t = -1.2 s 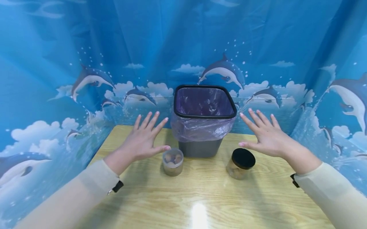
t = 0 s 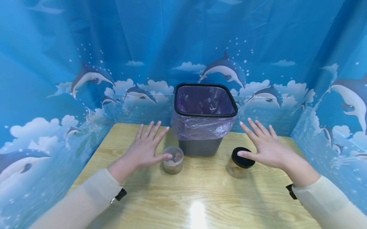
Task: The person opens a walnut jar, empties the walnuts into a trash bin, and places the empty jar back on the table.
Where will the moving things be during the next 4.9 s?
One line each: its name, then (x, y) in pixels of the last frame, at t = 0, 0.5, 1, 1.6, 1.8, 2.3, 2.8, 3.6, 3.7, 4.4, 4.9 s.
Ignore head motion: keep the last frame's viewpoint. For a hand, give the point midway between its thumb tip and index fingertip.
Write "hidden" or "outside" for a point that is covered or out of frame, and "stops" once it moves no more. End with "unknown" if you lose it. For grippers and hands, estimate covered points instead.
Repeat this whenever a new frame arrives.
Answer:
left hand: (168, 141) (169, 145) (170, 147) (170, 148) (171, 148) (172, 149) (172, 150) (173, 149) (173, 149) (174, 151) (174, 152)
right hand: (240, 138) (236, 142) (234, 145) (228, 149) (227, 151) (226, 152) (226, 152) (225, 152) (224, 152) (218, 156) (215, 157)

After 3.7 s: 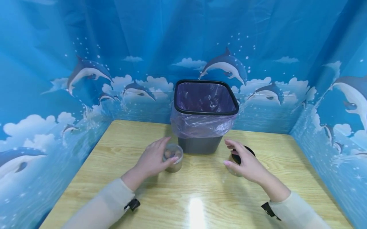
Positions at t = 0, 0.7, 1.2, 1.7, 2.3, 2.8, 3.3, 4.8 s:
clear plastic walnut jar: (173, 160) (173, 160) (173, 160) (174, 160) (174, 161) (178, 163) (179, 166) (185, 166)
translucent screw lid: (173, 153) (173, 153) (173, 153) (173, 152) (173, 154) (177, 156) (178, 157) (183, 158)
left hand: (173, 147) (173, 150) (173, 151) (172, 152) (171, 152) (175, 156) (177, 158) (183, 158)
right hand: (225, 151) (219, 154) (215, 156) (214, 157) (211, 159) (209, 160) (206, 161) (201, 160)

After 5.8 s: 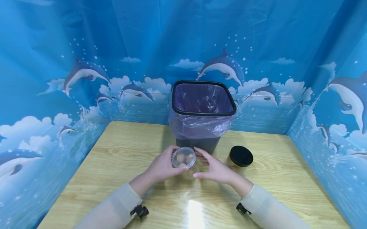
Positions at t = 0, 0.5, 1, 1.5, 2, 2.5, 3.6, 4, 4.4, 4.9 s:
clear plastic walnut jar: (186, 166) (189, 165) (191, 165) (194, 165) (196, 164) (197, 164) (201, 168) stops
translucent screw lid: (184, 158) (186, 159) (187, 159) (189, 161) (190, 161) (191, 161) (191, 165) stops
left hand: (183, 158) (184, 159) (185, 160) (187, 162) (189, 162) (190, 160) (194, 167) stops
right hand: (195, 161) (193, 162) (193, 164) (196, 166) (198, 165) (198, 165) (200, 168) stops

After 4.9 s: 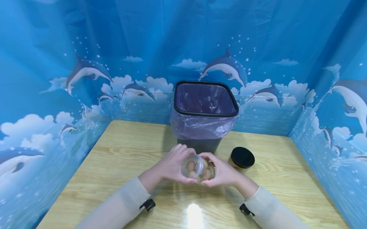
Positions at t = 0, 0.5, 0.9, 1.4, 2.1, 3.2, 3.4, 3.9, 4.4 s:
translucent screw lid: (192, 166) (192, 166) (192, 164) (193, 163) (194, 160) (193, 157) (193, 159) (192, 164) (192, 163)
left hand: (195, 168) (195, 166) (195, 165) (195, 164) (196, 160) (195, 157) (195, 158) (196, 164) (194, 163)

